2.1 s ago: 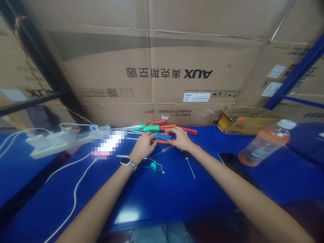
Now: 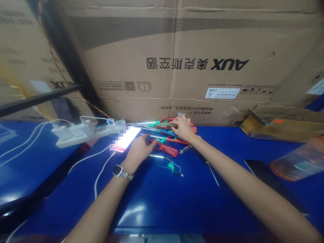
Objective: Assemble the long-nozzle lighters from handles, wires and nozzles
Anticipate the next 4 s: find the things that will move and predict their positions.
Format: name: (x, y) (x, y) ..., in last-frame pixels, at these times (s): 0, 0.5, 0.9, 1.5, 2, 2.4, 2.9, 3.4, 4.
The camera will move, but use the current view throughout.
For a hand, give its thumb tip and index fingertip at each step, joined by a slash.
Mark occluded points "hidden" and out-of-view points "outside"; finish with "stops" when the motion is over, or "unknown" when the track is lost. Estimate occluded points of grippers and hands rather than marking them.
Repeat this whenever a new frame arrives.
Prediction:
metal nozzle tube with wires: (152, 156) (152, 156) (153, 160) (154, 149) (155, 147) (155, 145) (155, 146) (158, 147) (157, 149)
left hand: (158, 140)/(152, 138) (158, 158)/(159, 155) (159, 159)/(161, 159) (163, 147)/(163, 148) (168, 141)/(161, 151) (168, 142)/(168, 149) (164, 146)/(168, 146) (169, 147)/(169, 149) (168, 150)/(171, 151)
right hand: (173, 127)/(169, 125) (183, 162)/(176, 160) (174, 167)/(175, 167) (178, 144)/(178, 148) (183, 140)/(182, 143) (179, 142)/(179, 144) (181, 147)/(178, 150) (181, 148)/(180, 151) (179, 149)/(178, 152)

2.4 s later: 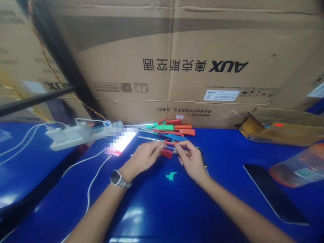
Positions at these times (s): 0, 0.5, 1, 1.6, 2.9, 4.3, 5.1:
metal nozzle tube with wires: (151, 149) (151, 150) (154, 152) (152, 153) (146, 141) (148, 145) (148, 152)
left hand: (164, 146)/(164, 153) (161, 150)/(164, 150) (166, 151)/(166, 153) (164, 154)/(167, 155) (153, 140)/(150, 144) (158, 147)/(155, 153) (159, 154)/(159, 153)
right hand: (176, 147)/(176, 149) (177, 151)/(175, 154) (178, 152)/(176, 155) (176, 153)/(175, 156) (168, 154)/(168, 153) (180, 153)/(175, 152) (170, 155)/(171, 159)

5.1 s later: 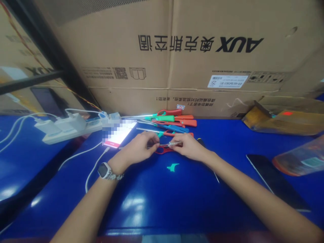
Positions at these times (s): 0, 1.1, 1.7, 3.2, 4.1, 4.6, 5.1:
metal nozzle tube with wires: (148, 144) (136, 149) (136, 149) (135, 154) (131, 157) stops
red lighter handle shell: (166, 149) (166, 151) (166, 152) (166, 154) (167, 157) (169, 156) (169, 157)
left hand: (159, 145)/(159, 145) (164, 149)/(163, 151) (164, 150)/(162, 153) (165, 149)/(163, 145) (167, 154)/(163, 159) (167, 155)/(165, 158) (168, 154)/(167, 157)
right hand: (171, 146)/(172, 150) (171, 150)/(170, 152) (174, 152)/(171, 150) (169, 148)/(176, 153) (170, 150)/(172, 152) stops

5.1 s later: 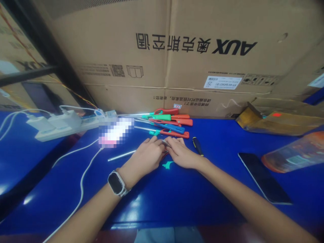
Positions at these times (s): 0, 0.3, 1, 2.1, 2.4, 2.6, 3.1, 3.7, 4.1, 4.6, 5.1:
metal nozzle tube with wires: (129, 153) (129, 153) (128, 154) (132, 148) (129, 147) (129, 147) (130, 147) stops

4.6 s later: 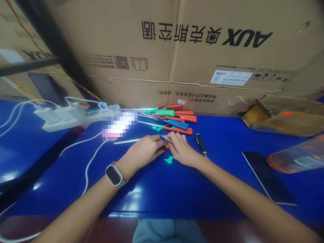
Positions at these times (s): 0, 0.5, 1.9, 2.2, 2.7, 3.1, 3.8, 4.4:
metal nozzle tube with wires: (134, 140) (135, 141) (131, 143) (131, 143) hidden hidden (133, 148) (128, 151)
left hand: (165, 150)/(165, 149) (163, 151)/(162, 150) (164, 147)/(162, 142) (165, 147)/(162, 140) (165, 147)/(160, 143) (163, 145)/(160, 144) (157, 143)/(159, 146) (160, 144)/(164, 145)

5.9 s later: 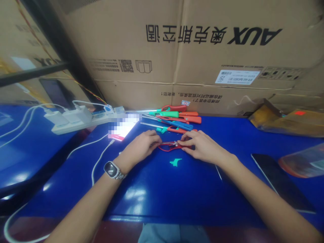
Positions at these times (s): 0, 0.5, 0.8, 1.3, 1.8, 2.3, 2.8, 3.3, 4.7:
left hand: (159, 143)/(162, 146) (160, 144)/(161, 146) (162, 144)/(161, 147) (161, 144)/(161, 147) (166, 141)/(167, 143) (168, 147)/(169, 151) (173, 144)/(169, 149) (169, 147)/(171, 147) (153, 144)/(157, 145)
right hand: (183, 149)/(178, 147) (176, 145)/(179, 147) (176, 147)/(179, 146) (178, 151)/(175, 149) (178, 153)/(176, 153) (179, 153)/(177, 155) (179, 151)/(174, 151) (180, 153)/(173, 147) (178, 155)/(172, 147)

